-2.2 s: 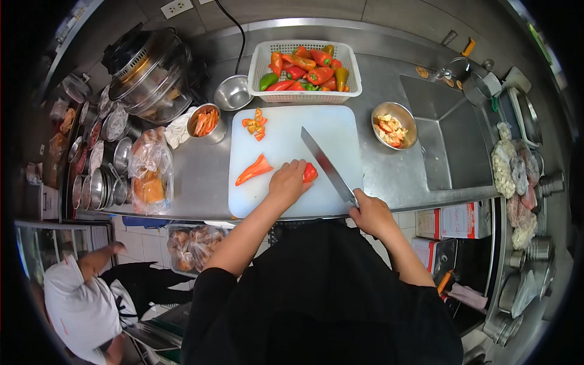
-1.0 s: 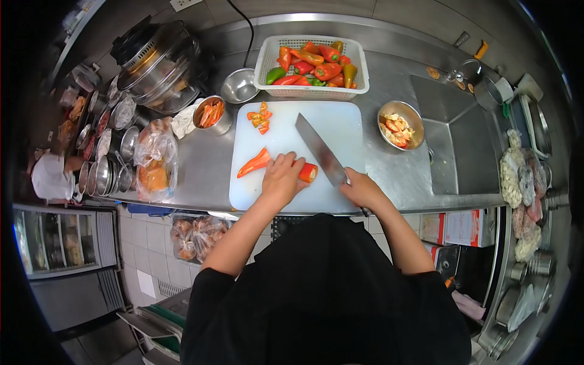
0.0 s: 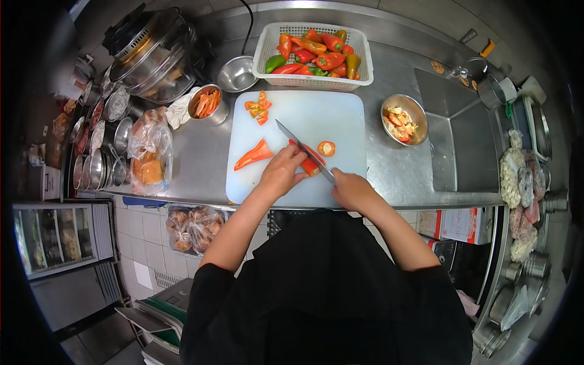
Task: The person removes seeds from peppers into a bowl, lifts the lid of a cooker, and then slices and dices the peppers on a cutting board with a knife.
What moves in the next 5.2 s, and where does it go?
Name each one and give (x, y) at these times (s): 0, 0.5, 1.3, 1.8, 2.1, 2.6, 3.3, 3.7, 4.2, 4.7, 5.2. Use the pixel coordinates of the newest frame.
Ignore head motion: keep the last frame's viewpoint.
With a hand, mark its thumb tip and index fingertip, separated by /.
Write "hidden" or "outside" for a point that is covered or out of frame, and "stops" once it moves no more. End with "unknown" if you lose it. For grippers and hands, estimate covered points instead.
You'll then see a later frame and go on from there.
large steel kitchen knife: (314, 158) (360, 147) (359, 149) (361, 148) (360, 148) (362, 145) (363, 148) (361, 146) (358, 146) (344, 136) (345, 144)
red pepper half: hidden (303, 140) (324, 151) stops
plump red pepper: hidden hidden hidden hidden hidden (333, 64) (319, 123) (327, 124) (329, 124) (325, 121) (329, 131)
round pepper stem end: (326, 149) (326, 131) (327, 100) hidden hidden hidden hidden hidden hidden hidden hidden
left hand: (304, 174)/(305, 154) (333, 157)/(332, 146) (332, 102)/(328, 101) (317, 92)/(308, 97) (326, 69)/(316, 67) (336, 70)/(327, 59) (313, 125)/(303, 111) (325, 131)/(323, 114) (326, 131)/(321, 116) (325, 130)/(318, 113) (330, 140)/(324, 121)
right hand: (337, 187)/(336, 174) (372, 176)/(375, 167) (371, 180)/(373, 173) (372, 178)/(375, 173) (372, 179)/(375, 174) (375, 178)/(377, 173) (373, 180)/(374, 173) (373, 180)/(376, 171) (374, 179)/(378, 173) (362, 162)/(359, 156) (354, 163)/(356, 158)

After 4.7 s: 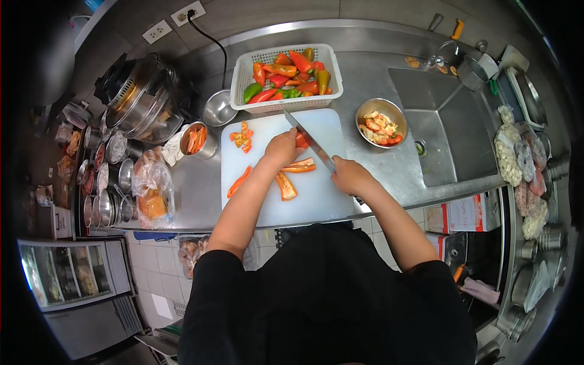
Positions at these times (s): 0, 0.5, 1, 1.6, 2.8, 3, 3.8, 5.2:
large steel kitchen knife: (318, 151) (321, 158) (361, 174) (361, 182) (314, 151) (304, 149) (329, 138) (339, 144)
plump red pepper: (297, 141) (301, 150) (294, 143) (294, 143) (290, 143) (294, 137) (291, 135) (384, 121)
left hand: (302, 149)/(294, 133) (308, 157)/(300, 140) (323, 146)/(317, 131) (309, 113)/(314, 103) (295, 152)/(290, 143) (294, 155)/(290, 145) (280, 136)/(282, 125) (373, 111)/(370, 112)
right hand: (339, 173)/(337, 167) (333, 175)/(334, 170) (367, 199)/(367, 195) (368, 210)/(369, 207) (334, 165)/(334, 160) (320, 162)/(322, 160) (340, 173)/(335, 155) (377, 121)/(377, 121)

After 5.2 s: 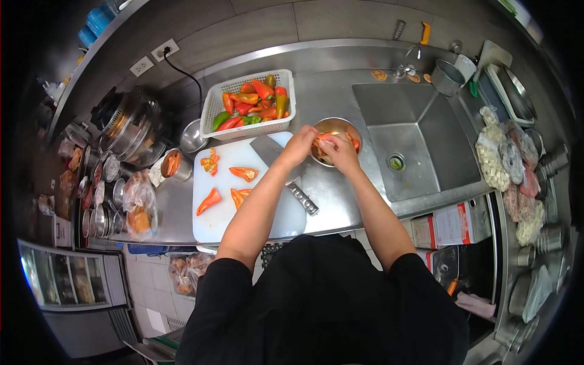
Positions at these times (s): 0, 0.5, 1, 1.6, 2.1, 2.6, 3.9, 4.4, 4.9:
right hand: (321, 140)/(323, 139) (320, 140)/(324, 137) (324, 137)/(327, 138) (335, 135)/(337, 133) (322, 141)/(321, 133) (321, 130)/(320, 134) (342, 132)/(342, 135) (317, 138)/(326, 134) (329, 135)/(328, 131)

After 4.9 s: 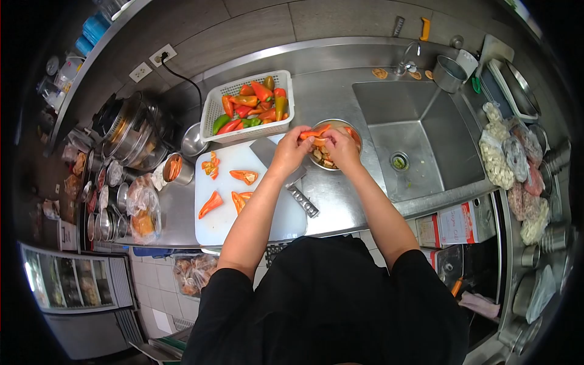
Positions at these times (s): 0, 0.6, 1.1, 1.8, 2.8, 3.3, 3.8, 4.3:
plump red pepper: (315, 136) (313, 139) (318, 139) (323, 137) (300, 165) (176, 213) stops
red pepper half: (244, 177) (244, 177) (244, 177) (244, 177) (244, 177) (240, 177) (243, 179) (301, 147)
left hand: (311, 134)/(310, 129) (303, 131)/(308, 129) (308, 133)/(309, 130) (311, 132)/(306, 133) (282, 166)/(286, 155) (171, 216)/(168, 214) (223, 175)/(233, 173) (293, 142)/(298, 142)
right hand: (327, 137)/(326, 133) (320, 135)/(321, 134) (328, 135)/(330, 135) (340, 142)/(333, 124) (305, 155)/(303, 148) (241, 183)/(238, 164) (246, 185)/(234, 167) (302, 147)/(302, 140)

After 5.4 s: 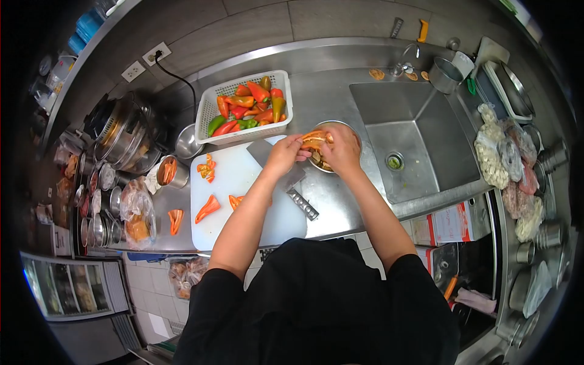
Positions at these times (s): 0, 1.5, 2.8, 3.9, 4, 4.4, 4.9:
red pepper half: (313, 140) (316, 144) (318, 138) (315, 141) (315, 142) (248, 153) (179, 218)
left hand: (299, 136)/(303, 134) (306, 140)/(307, 137) (307, 138)/(305, 129) (302, 139)/(301, 137) (302, 138)/(302, 137) (229, 155)/(231, 151) (160, 217)/(156, 216)
right hand: (323, 138)/(327, 129) (326, 141)/(323, 132) (327, 140)/(323, 140) (342, 142)/(338, 131) (343, 134)/(338, 117) (320, 160)/(313, 145) (261, 206)/(254, 192)

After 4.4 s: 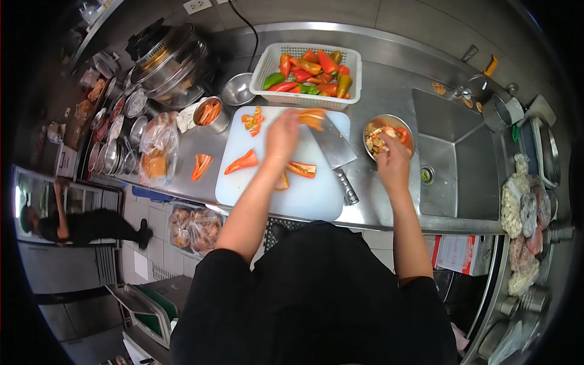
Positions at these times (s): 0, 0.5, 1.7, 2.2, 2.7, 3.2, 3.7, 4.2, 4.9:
long red pepper: (283, 182) (283, 182) (283, 182) (283, 182) (283, 182) (283, 182) (283, 182) (272, 171) (338, 154)
red pepper half: (302, 169) (290, 166) (388, 137) (386, 136) (384, 129) (385, 131) (309, 129) (210, 159) (210, 159)
red pepper half: (310, 119) (206, 163) stops
left hand: (294, 114)/(295, 111) (187, 158)/(182, 156) (383, 126)/(383, 133) (382, 126)/(378, 129) (380, 121)/(375, 123) (386, 121)/(383, 125) (296, 122)/(300, 122) (188, 159)/(183, 159) (327, 154)/(332, 149)
right hand: (384, 150)/(383, 133) (306, 176)/(302, 159) (404, 137)/(405, 134) (395, 134)/(396, 133) (408, 142)/(407, 132) (396, 145)/(396, 131) (374, 149)/(374, 131) (269, 186)/(278, 159) (352, 148)/(352, 143)

